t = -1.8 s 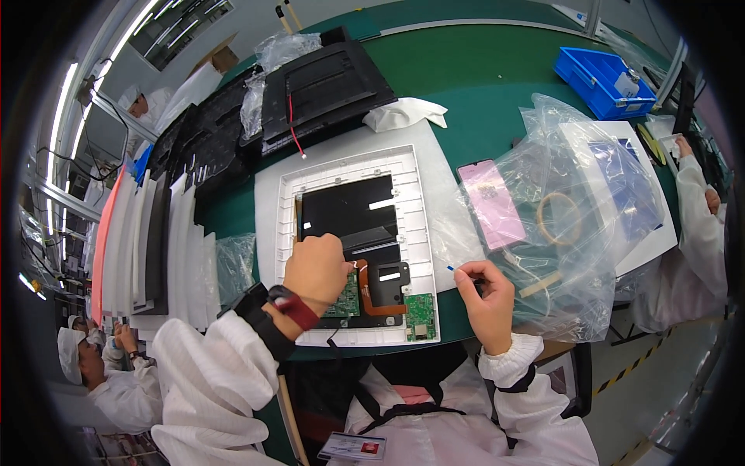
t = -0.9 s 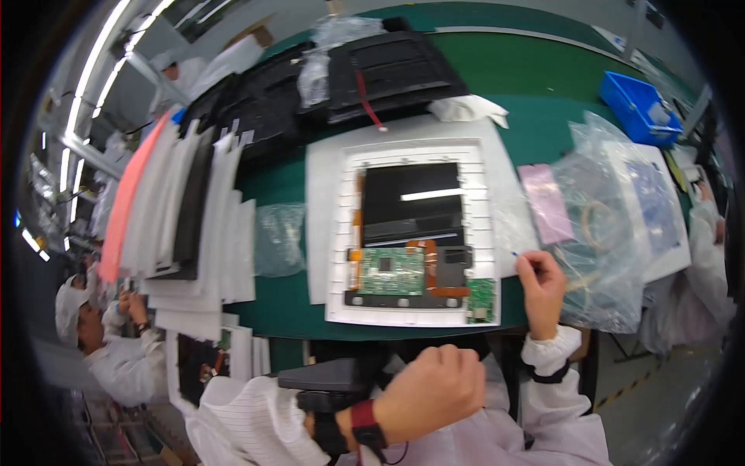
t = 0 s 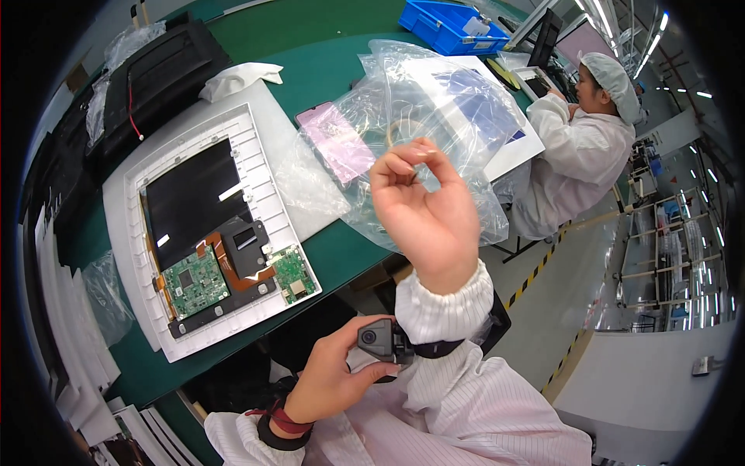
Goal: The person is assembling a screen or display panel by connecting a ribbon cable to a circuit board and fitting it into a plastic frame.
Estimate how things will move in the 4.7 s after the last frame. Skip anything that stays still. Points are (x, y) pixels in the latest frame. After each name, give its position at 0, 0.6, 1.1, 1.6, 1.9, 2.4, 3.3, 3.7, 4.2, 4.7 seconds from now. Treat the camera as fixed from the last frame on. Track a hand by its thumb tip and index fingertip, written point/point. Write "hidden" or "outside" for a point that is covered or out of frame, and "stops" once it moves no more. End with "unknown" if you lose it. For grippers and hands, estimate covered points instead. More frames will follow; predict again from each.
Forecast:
small white ribbon cable with blue tip: (418, 170) hidden hidden (264, 266) (250, 276) (231, 251) stops
left hand: (398, 373)/(391, 325) (399, 390)/(422, 362) (421, 414)/(446, 393) (253, 297)/(238, 270) (245, 287)/(224, 262) (177, 293)/(157, 284) (186, 303)/(171, 290) (190, 320)/(173, 302) (189, 320)/(176, 305) (189, 320)/(178, 306)
right hand: (429, 145)/(429, 146) (651, 248)/(641, 257) (682, 355)/(671, 352) (278, 261)/(284, 262) (261, 280)/(268, 277) (240, 249)/(246, 246) (240, 252)/(245, 253) stops

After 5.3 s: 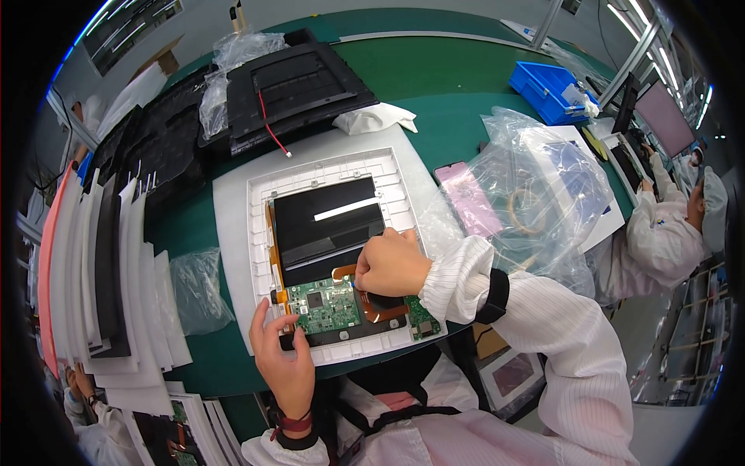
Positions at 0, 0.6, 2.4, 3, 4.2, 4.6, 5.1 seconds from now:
left hand: (295, 335)/(292, 322) (293, 335)/(288, 324) (291, 335)/(286, 325) (292, 335)/(286, 324) (330, 280)/(266, 258) stops

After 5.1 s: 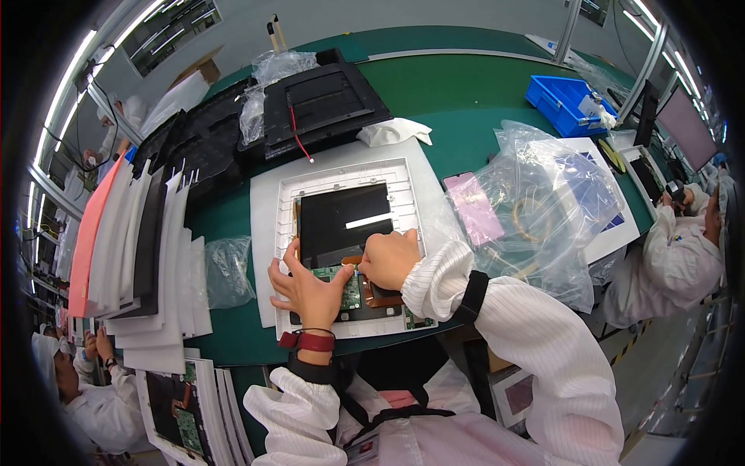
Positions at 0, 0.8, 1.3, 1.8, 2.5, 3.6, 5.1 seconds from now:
white-framed display panel with circuit boards: (348, 246) (346, 243) (352, 245) (340, 259) (305, 282) (342, 196) (348, 258)
small white ribbon cable with blue tip: hidden (376, 275) (375, 276) (365, 286) (353, 288) hidden (378, 290)
left hand: (345, 269)/(292, 245) (280, 304)/(275, 292) (279, 307)/(273, 293) (262, 316)/(250, 305) (240, 337)/(246, 309) (186, 240)/(172, 214) (263, 284)/(275, 254)
right hand: (366, 266)/(373, 271) (385, 278)/(384, 266) (428, 258)/(439, 258) (425, 270)/(431, 266) (435, 266)/(432, 252) (491, 240)/(505, 223) (466, 281)/(483, 242)

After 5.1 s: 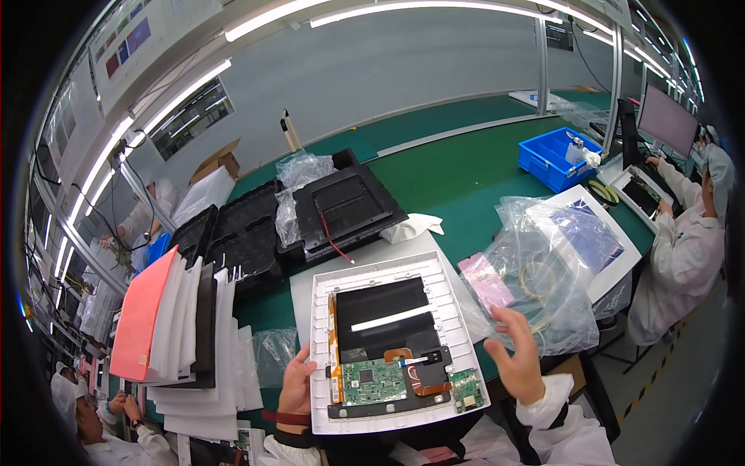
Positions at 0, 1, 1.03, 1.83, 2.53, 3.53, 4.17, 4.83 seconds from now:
white-framed display panel with circuit boards: (388, 338) (386, 320) (384, 320) (387, 347) stops
small white ribbon cable with blue tip: (414, 361) (373, 345) stops
black back cover with red wire: (345, 210) (345, 210) (345, 210) (340, 209) (291, 263) (346, 249) (421, 274) (424, 304)
left hand: (316, 364)/(324, 339) (328, 359)/(329, 347) (329, 361)/(329, 348) (332, 373)/(322, 357) (273, 347)/(268, 337) (278, 361)/(271, 352) (263, 390)/(268, 379) (327, 454)/(303, 407)
right hand: (485, 342)/(494, 309) (437, 363)/(428, 359) (437, 369)/(428, 369) (378, 219)/(378, 224) (364, 274)/(363, 271) (390, 330)/(372, 334) (506, 270)/(497, 269) (510, 288)/(498, 287)

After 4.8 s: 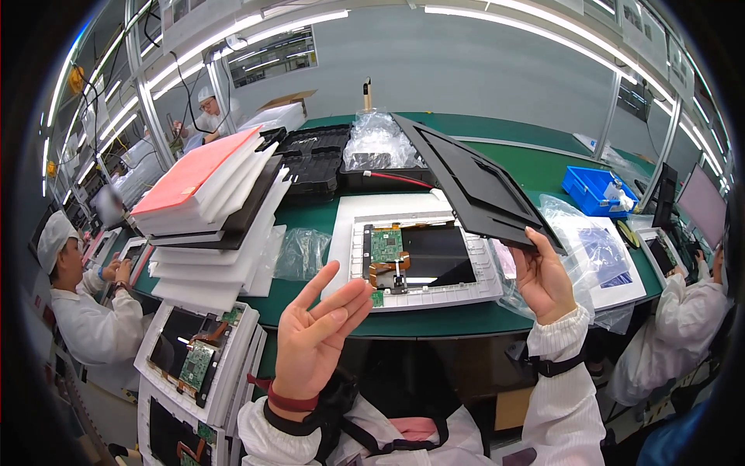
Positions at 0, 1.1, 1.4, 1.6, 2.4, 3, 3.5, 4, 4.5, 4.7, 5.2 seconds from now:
black back cover with red wire: (477, 186) (446, 203) (460, 207) (474, 212) (470, 208) (462, 209) (420, 209) (378, 232) (375, 233) (375, 236) (388, 241)
left hand: (340, 310)/(334, 265) (364, 305)/(354, 284) (334, 299)/(329, 283) (306, 259)/(306, 251) (314, 245)/(307, 237) (329, 254)/(331, 240) (359, 284)/(358, 281) (375, 295)/(371, 291) (370, 298)/(366, 298) stops
right hand: (534, 229)/(525, 228) (503, 236)/(495, 238) (479, 242)/(470, 241) (474, 242)/(461, 239) (468, 236)/(453, 236) (459, 232)/(445, 233) (457, 242)/(449, 245) (449, 261)/(443, 266) (439, 274)/(435, 276) (439, 277)/(435, 278) (416, 299)/(417, 281)

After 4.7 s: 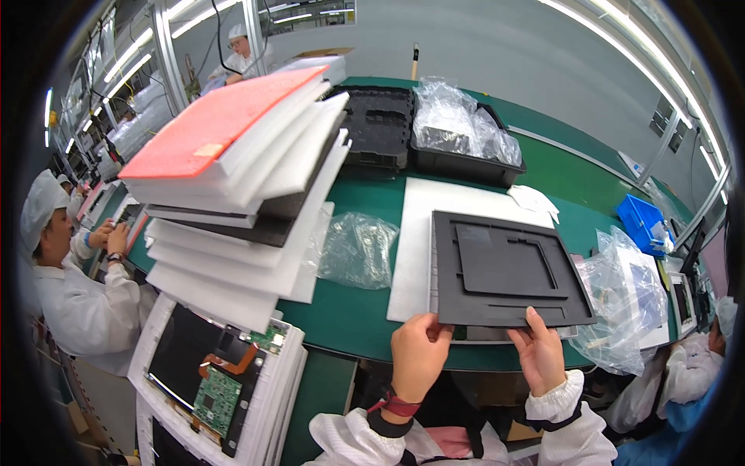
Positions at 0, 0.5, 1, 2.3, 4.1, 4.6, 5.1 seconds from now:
white-framed display panel with circuit boards: (480, 333) (480, 333) (480, 333) (467, 331) stops
left hand: (450, 326)/(442, 324) (453, 320)/(444, 317) (421, 303)/(424, 306) (427, 348)/(420, 321) (431, 340)/(422, 321) (431, 320)/(427, 321) (432, 338)/(415, 311)
right hand: (535, 310)/(526, 309) (509, 334)/(508, 310) (435, 319)/(431, 291) (444, 320)/(444, 315) (427, 307)/(433, 307) (430, 307)/(427, 308) (444, 302)/(444, 306)

